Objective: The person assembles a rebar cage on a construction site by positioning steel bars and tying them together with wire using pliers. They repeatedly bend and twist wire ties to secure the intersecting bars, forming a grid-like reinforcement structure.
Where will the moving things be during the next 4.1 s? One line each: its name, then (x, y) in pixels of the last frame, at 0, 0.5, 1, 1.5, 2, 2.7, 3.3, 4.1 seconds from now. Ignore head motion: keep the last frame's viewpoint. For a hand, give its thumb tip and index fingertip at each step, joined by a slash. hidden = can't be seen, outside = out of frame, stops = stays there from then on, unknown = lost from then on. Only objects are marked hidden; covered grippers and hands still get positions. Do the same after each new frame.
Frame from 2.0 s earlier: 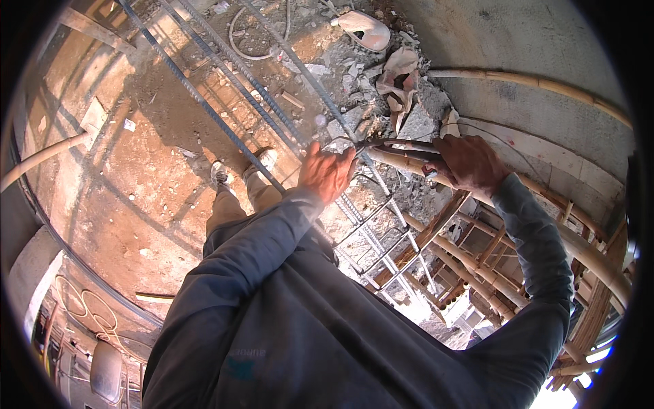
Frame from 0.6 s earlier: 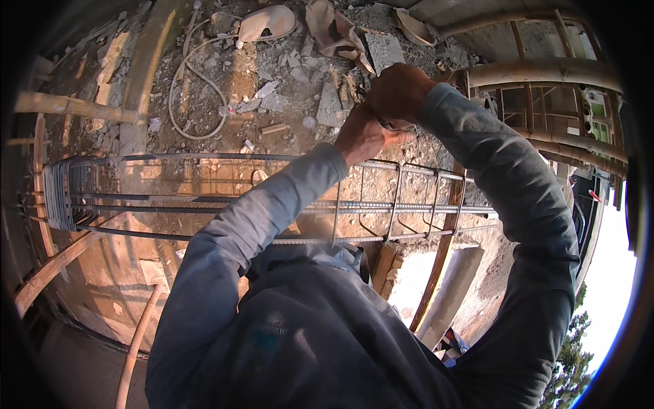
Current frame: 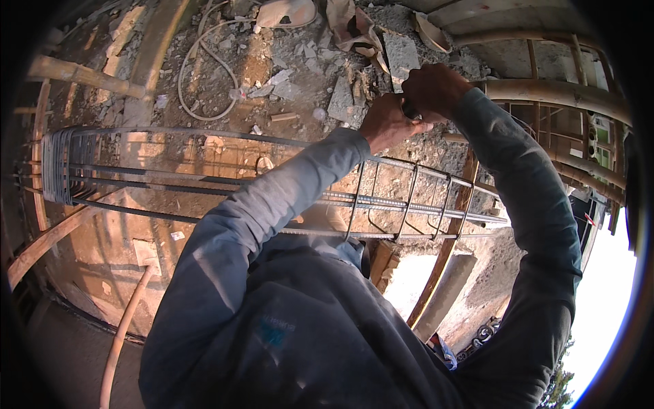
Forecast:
dark steel pliers: (410, 109) (384, 135) (386, 138) (404, 221) (362, 285) (407, 237) (412, 243) (412, 243)
thin tie wire: hidden hidden hidden hidden hidden hidden (348, 245) (341, 220)
left hand: (428, 135)/(416, 118) (425, 129)/(423, 128) (419, 139)/(424, 134) (370, 191)/(368, 181) (352, 267)/(345, 257) (317, 266)/(316, 260) (338, 239)/(329, 220) (325, 216)/(325, 204)
right hand: (419, 104)/(416, 98) (413, 102)/(413, 94) (415, 117)/(417, 107) (406, 235)/(396, 235) (350, 294)/(348, 276) (392, 240)/(402, 233) (372, 268)/(367, 258) (356, 233)/(356, 232)

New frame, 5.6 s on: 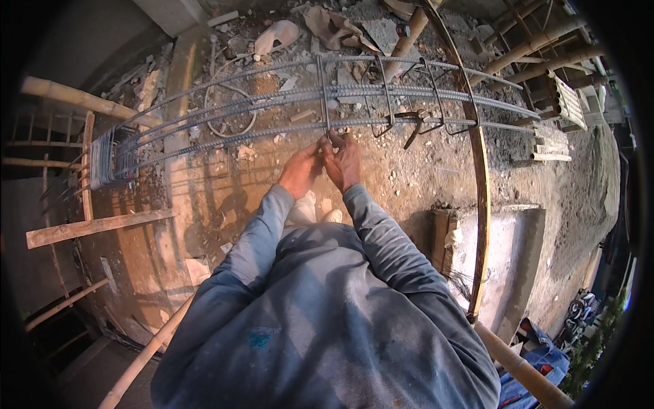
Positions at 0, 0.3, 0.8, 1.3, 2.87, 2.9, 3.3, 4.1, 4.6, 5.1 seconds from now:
thin tie wire: (327, 141) (323, 143) (331, 135) (332, 134) (330, 137) (330, 137) (338, 126) (330, 130) (325, 134) (331, 136)
left hand: (319, 158)/(326, 143) (311, 139)/(324, 138) (329, 124)/(323, 135) (331, 137)/(318, 142) (331, 137)/(324, 127) (331, 137)/(326, 127) (325, 133)/(322, 122) (325, 137)/(327, 132) (320, 140)/(316, 141) (354, 134)/(358, 134)
right hand: (328, 141)/(334, 127) (325, 146)/(322, 139) (338, 143)/(327, 142) (342, 139)/(340, 138) (342, 146)/(329, 136) (343, 143)/(329, 135) (344, 126)/(345, 123) (334, 133)/(333, 129) (337, 139)/(332, 132) (338, 162)/(338, 153)

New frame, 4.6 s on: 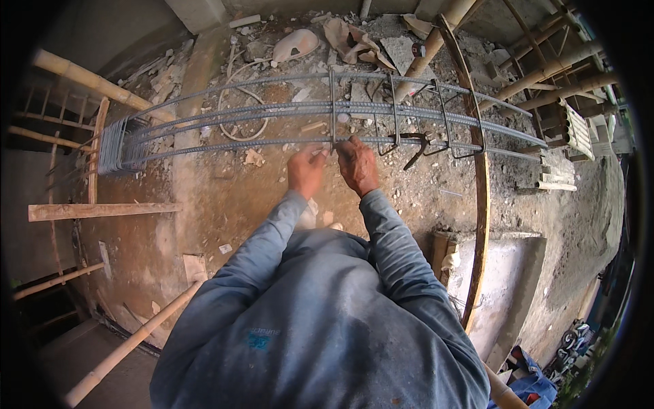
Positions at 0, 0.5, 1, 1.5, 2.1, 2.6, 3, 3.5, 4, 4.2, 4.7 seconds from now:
dark steel pliers: (418, 143) (418, 143) (419, 149) (446, 169) (348, 176) (341, 167) (335, 176) (332, 161) (332, 162) (329, 172) (333, 197)
thin tie wire: (331, 148) (337, 151) (328, 163) (329, 167) (333, 167) (336, 171) (333, 174) (337, 162) (334, 163) (334, 160) (337, 152)
left hand: (325, 154)/(322, 154) (360, 150)/(364, 151) (321, 177)/(325, 172) (325, 192)/(328, 182) (327, 194)/(331, 183) (332, 198)/(337, 185) (319, 193)/(328, 189) (332, 127)/(339, 130) (334, 130)/(334, 129) (322, 145)/(330, 145) (355, 165)/(355, 172)
right hand: (342, 154)/(338, 147) (342, 177)/(342, 168) (412, 157)/(419, 156) (455, 166)/(457, 150) (362, 182)/(366, 178) (361, 177)/(363, 171) (343, 189)/(350, 187) (332, 191)/(336, 188) (322, 184)/(327, 183) (323, 193)/(324, 194) (348, 196)/(335, 202)

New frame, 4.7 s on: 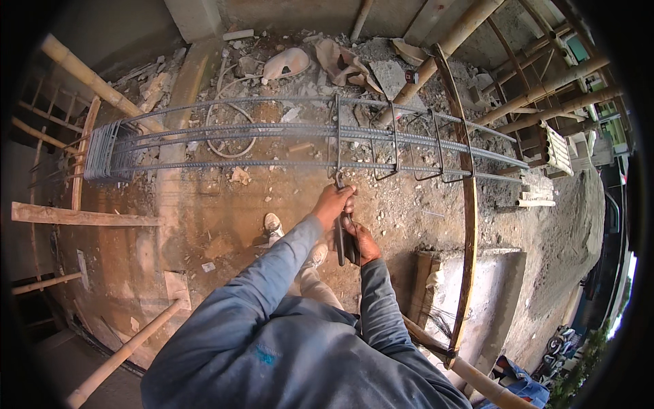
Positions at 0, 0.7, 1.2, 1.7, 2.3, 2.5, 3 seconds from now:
dark steel pliers: (344, 220) (352, 216) (353, 217) (357, 217) (367, 217) (361, 223) (345, 223)
thin tie wire: (338, 175) hidden hidden hidden (337, 186) (338, 185) (339, 191)
left hand: (355, 188)/(354, 195) (361, 185)/(363, 197) (363, 191)/(363, 205) (368, 192)/(367, 201) (350, 197)/(362, 204) (322, 171)/(338, 188) (330, 158)/(335, 162)
right hand: (348, 218)/(333, 224) (355, 237)/(344, 243) (349, 238)/(343, 242) (356, 242)/(362, 244) (374, 245)/(385, 230) (358, 248)/(368, 239) (337, 246)/(347, 238)

